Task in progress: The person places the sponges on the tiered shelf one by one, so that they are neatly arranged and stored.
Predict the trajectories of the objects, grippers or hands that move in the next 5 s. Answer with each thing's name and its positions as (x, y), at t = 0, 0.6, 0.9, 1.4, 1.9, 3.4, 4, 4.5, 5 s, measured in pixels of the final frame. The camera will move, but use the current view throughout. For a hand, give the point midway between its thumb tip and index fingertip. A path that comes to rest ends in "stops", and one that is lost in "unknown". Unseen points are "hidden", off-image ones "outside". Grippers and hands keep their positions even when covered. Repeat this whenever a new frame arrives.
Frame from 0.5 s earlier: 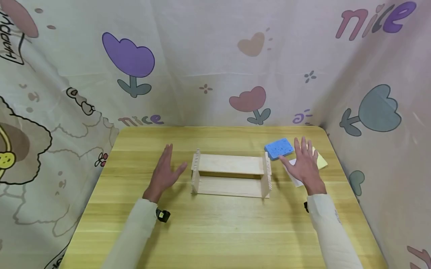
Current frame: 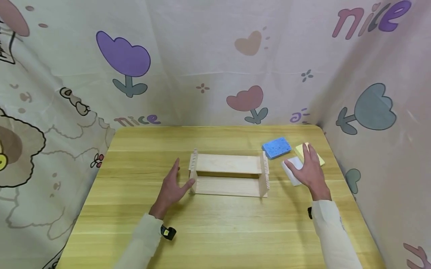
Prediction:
white sponge: (293, 170) (293, 170) (293, 170) (294, 168) (293, 168) (293, 159) (282, 146) (265, 139) (250, 135)
left hand: (180, 169) (190, 177) stops
right hand: (294, 153) (298, 164) (299, 167) (296, 172) (295, 173) (298, 163) (285, 149) (268, 140) (253, 138)

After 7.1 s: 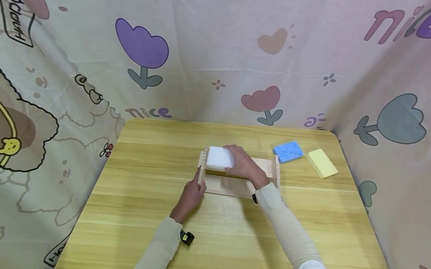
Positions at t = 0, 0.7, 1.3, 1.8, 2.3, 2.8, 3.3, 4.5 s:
right hand: (220, 159) (219, 161) (218, 162) (217, 160) (216, 155) (221, 145) (238, 136) (305, 138)

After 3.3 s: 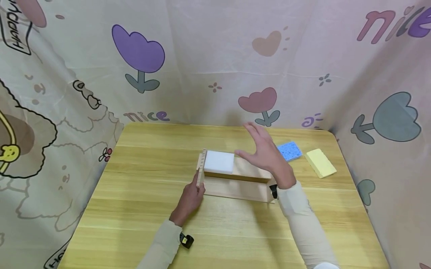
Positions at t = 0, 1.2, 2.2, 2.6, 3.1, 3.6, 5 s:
yellow sponge: (321, 162) (321, 162) (321, 162) (316, 157) (317, 157) (316, 158) (317, 151)
right hand: (235, 138) (302, 138) (317, 155) (319, 160) (320, 163) (318, 165) (320, 157)

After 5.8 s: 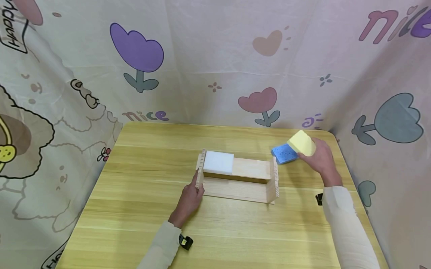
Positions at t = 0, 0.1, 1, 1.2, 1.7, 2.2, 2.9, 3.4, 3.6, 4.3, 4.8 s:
yellow sponge: (302, 143) (299, 143) (268, 147) (263, 150) (253, 159) (250, 164) stops
right hand: (304, 147) (301, 146) (268, 150) (262, 153) (252, 161) (248, 167) (245, 169) (245, 168) (246, 168) (245, 168) (242, 164)

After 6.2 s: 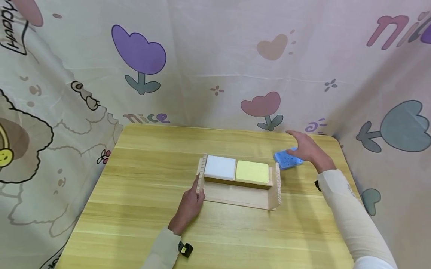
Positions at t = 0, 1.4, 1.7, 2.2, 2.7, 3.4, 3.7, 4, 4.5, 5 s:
right hand: (284, 142) (286, 158) (286, 159) (284, 160) (284, 160) (286, 161) (286, 161) (286, 160) (289, 159) (291, 156)

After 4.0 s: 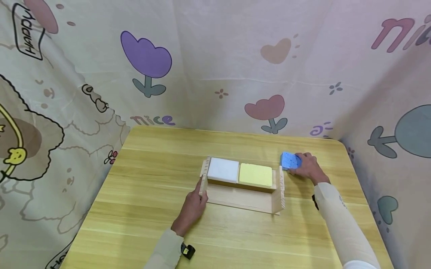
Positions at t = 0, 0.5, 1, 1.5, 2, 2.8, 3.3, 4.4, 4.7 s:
blue sponge: (292, 161) (294, 159) (295, 157) (293, 152) (285, 152) (258, 165) (241, 177) (225, 196) (222, 197)
right hand: (290, 163) (293, 162) (295, 159) (292, 154) (283, 153) (254, 167) (238, 178) (222, 198) (219, 200)

